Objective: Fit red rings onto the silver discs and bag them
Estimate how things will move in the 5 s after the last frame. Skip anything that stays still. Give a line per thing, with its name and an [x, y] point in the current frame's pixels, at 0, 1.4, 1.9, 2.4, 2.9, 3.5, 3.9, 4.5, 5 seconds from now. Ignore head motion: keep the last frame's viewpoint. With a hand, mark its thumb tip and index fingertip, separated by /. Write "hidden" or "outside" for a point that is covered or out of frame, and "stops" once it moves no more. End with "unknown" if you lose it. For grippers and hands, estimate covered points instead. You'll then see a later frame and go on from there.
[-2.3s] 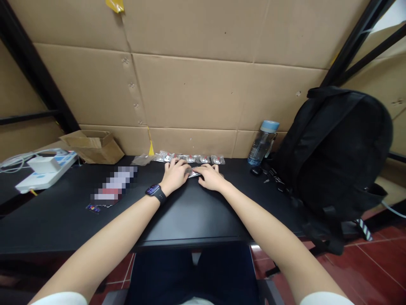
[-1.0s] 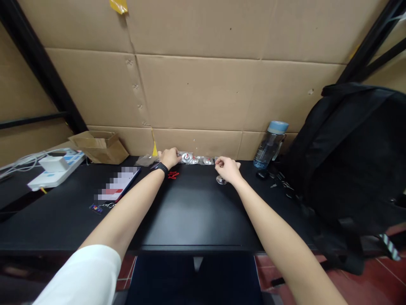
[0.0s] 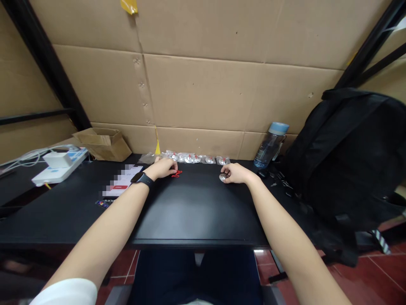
silver disc: [223, 177] [206, 167] [205, 167] [205, 168] [204, 176] [209, 182] stops
silver disc: hidden hidden hidden hidden hidden [224, 177] [224, 176] [224, 175] [225, 169]
small red ring: [176, 172] [198, 165] [198, 165] [200, 167] [205, 176] [211, 180] stops
small red ring: hidden hidden hidden hidden hidden [175, 173] [176, 173] [176, 162] [178, 160]
left hand: [176, 172]/[175, 172] [199, 166]/[200, 167] [199, 166]/[199, 166] [199, 163]/[201, 165] [205, 181]/[207, 174] [175, 171]/[175, 171] [175, 170]/[175, 173] [177, 164]/[178, 164] [178, 160]/[180, 161]
right hand: [226, 182]/[221, 174] [202, 173]/[204, 161] [201, 174]/[204, 165] [204, 172]/[205, 173] [208, 174]/[207, 176] [226, 184]/[220, 173] [227, 182]/[221, 174] [227, 182]/[222, 174] [225, 177]/[220, 170]

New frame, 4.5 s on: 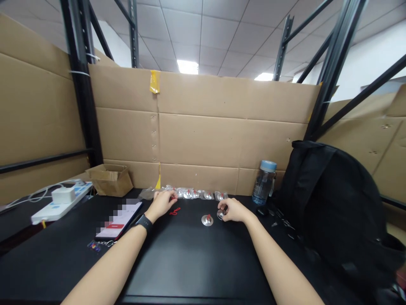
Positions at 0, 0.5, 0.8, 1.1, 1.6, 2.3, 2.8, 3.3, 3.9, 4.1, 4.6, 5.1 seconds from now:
silver disc: [207, 220] [207, 220] [207, 220] [207, 220] [207, 220] [207, 220] [207, 220] [207, 220] [207, 220] [207, 220] [207, 220] [197, 228]
silver disc: [222, 213] [223, 205] [222, 206] [218, 200] [205, 202] [206, 205] [205, 206] [205, 213] [205, 217] [205, 216] [206, 219] [206, 220]
small red ring: [209, 219] [209, 219] [209, 219] [209, 219] [209, 219] [209, 219] [209, 219] [209, 219] [209, 219] [209, 219] [209, 219] [199, 226]
small red ring: [174, 198] [176, 195] [180, 195] [187, 195] [198, 202] [199, 204] [201, 208] [201, 215] [204, 215] [204, 215] stops
small clear plastic bag: hidden hidden hidden hidden hidden hidden hidden hidden hidden [149, 192] [165, 179] [204, 207]
left hand: [175, 200]/[176, 199] [177, 196]/[178, 197] [180, 196]/[181, 197] [188, 195]/[188, 197] [197, 202]/[198, 203] [198, 206]/[199, 207] [200, 209]/[200, 209] [201, 219]/[202, 217] [165, 201]/[163, 196] [158, 202]/[155, 201] [168, 193]/[169, 183] [199, 218]/[200, 218]
right hand: [225, 221]/[219, 211] [223, 214]/[218, 206] [222, 215]/[218, 207] [215, 207]/[211, 198] [200, 211]/[200, 197] [203, 214]/[203, 204] [203, 209]/[203, 211] [204, 215]/[204, 216] [201, 220]/[200, 221] [204, 219]/[200, 217] [209, 217]/[205, 212] [209, 220]/[205, 218]

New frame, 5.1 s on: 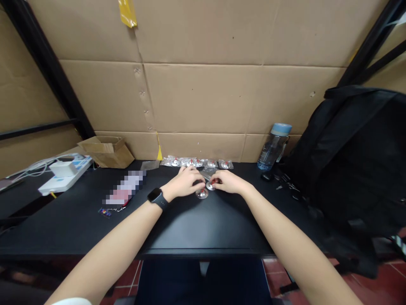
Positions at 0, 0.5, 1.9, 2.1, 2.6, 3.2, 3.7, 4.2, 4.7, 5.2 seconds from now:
silver disc: [202, 193] [199, 191] [203, 173] [206, 169] [223, 166] [223, 166] [222, 170] [221, 184] [213, 186] hidden
silver disc: [211, 186] [214, 188] [206, 173] [209, 169] [225, 165] [225, 165] [224, 169] [223, 184] [214, 187] hidden
small clear plastic bag: [207, 174] [207, 174] [207, 174] [207, 174] [207, 174] [213, 180] [210, 178] [208, 179] [206, 179] [209, 181]
left hand: [204, 184]/[205, 184] [200, 186]/[198, 188] [203, 171]/[202, 172] [199, 167]/[202, 170] [204, 182]/[205, 173] [209, 191]/[214, 178] [209, 194]/[212, 188] [208, 201]/[216, 193] [207, 202]/[215, 194] [206, 204]/[215, 195]
right hand: [214, 185]/[210, 184] [219, 185]/[218, 188] [206, 171]/[203, 165] [206, 172]/[205, 164] [213, 168]/[213, 161] [217, 170]/[215, 163] [218, 176]/[214, 168] [222, 194]/[221, 187] [218, 191]/[215, 183] [211, 182]/[213, 173]

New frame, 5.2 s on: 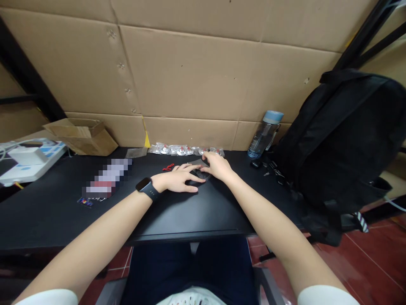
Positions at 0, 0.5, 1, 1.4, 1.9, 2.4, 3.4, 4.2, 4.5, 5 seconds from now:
small clear plastic bag: [200, 169] [200, 172] [197, 168] [196, 163] [196, 167] [196, 167] [202, 147] [199, 150] [196, 150] [195, 150]
left hand: [196, 191]/[205, 182] [185, 174]/[197, 180] [191, 168]/[190, 169] [188, 163]/[186, 168] [188, 168]/[190, 163] [196, 172]/[194, 167] [166, 155]/[169, 155] [176, 162]/[177, 162] stops
right hand: [202, 169]/[204, 161] [199, 169]/[201, 164] [202, 170]/[203, 170] [203, 162]/[204, 166] [202, 165]/[199, 155] [200, 168]/[195, 166] [203, 147]/[204, 146] [193, 151]/[203, 147] stops

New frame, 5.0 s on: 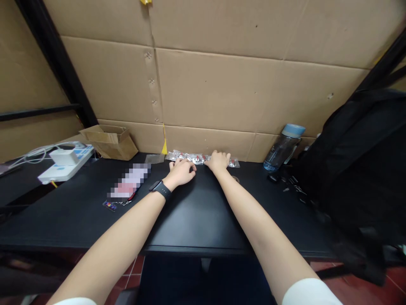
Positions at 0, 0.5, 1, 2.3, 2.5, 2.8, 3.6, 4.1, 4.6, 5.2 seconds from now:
silver disc: [236, 179] [234, 178] [232, 177] [230, 179] [231, 176] [231, 169] [218, 168] stops
small red ring: hidden hidden hidden [197, 171] [199, 171] [200, 168] [208, 169] stops
small clear plastic bag: [210, 159] [211, 159] [220, 160] stops
left hand: [194, 172]/[195, 172] [189, 168]/[191, 167] [190, 175]/[187, 176] [199, 172]/[197, 172] [199, 171]/[198, 172] [200, 169]/[200, 170] [208, 170]/[208, 171] stops
right hand: [206, 161]/[215, 156] [211, 158]/[214, 156] [228, 184]/[222, 171] [233, 188]/[226, 178] [232, 185]/[226, 175] [229, 176]/[224, 168] [212, 176]/[212, 165] [212, 177]/[211, 166] [211, 177]/[211, 165] [212, 170]/[211, 170]

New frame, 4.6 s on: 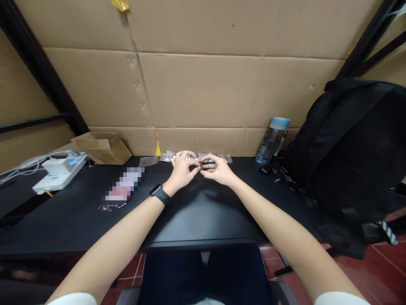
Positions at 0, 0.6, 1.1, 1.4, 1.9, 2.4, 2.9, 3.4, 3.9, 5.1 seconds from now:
silver disc: [207, 165] [206, 166] [205, 165] [206, 167] [202, 175] [208, 184] stops
silver disc: hidden hidden hidden hidden hidden hidden [224, 177] [223, 178] [223, 178] [205, 165]
small red ring: [200, 167] [201, 166] [202, 166] [203, 167] [203, 175] [210, 182] stops
small red ring: hidden hidden hidden hidden hidden hidden [177, 178] [184, 173] [185, 175] [196, 164]
left hand: [199, 167]/[199, 169] [200, 166]/[199, 167] [201, 167]/[200, 168] [203, 167]/[202, 165] [203, 179]/[202, 175] [187, 182]/[190, 173] [176, 181]/[180, 175] [185, 174]/[184, 175] [187, 177]/[185, 175] [199, 166]/[197, 167]
right hand: [202, 173]/[201, 163] [202, 167]/[202, 167] [203, 167]/[203, 169] [202, 171]/[203, 172] [206, 173]/[208, 174] [211, 179]/[212, 180] [229, 184]/[222, 174] [226, 185]/[219, 175] [227, 184]/[218, 175] [200, 175]/[199, 161]

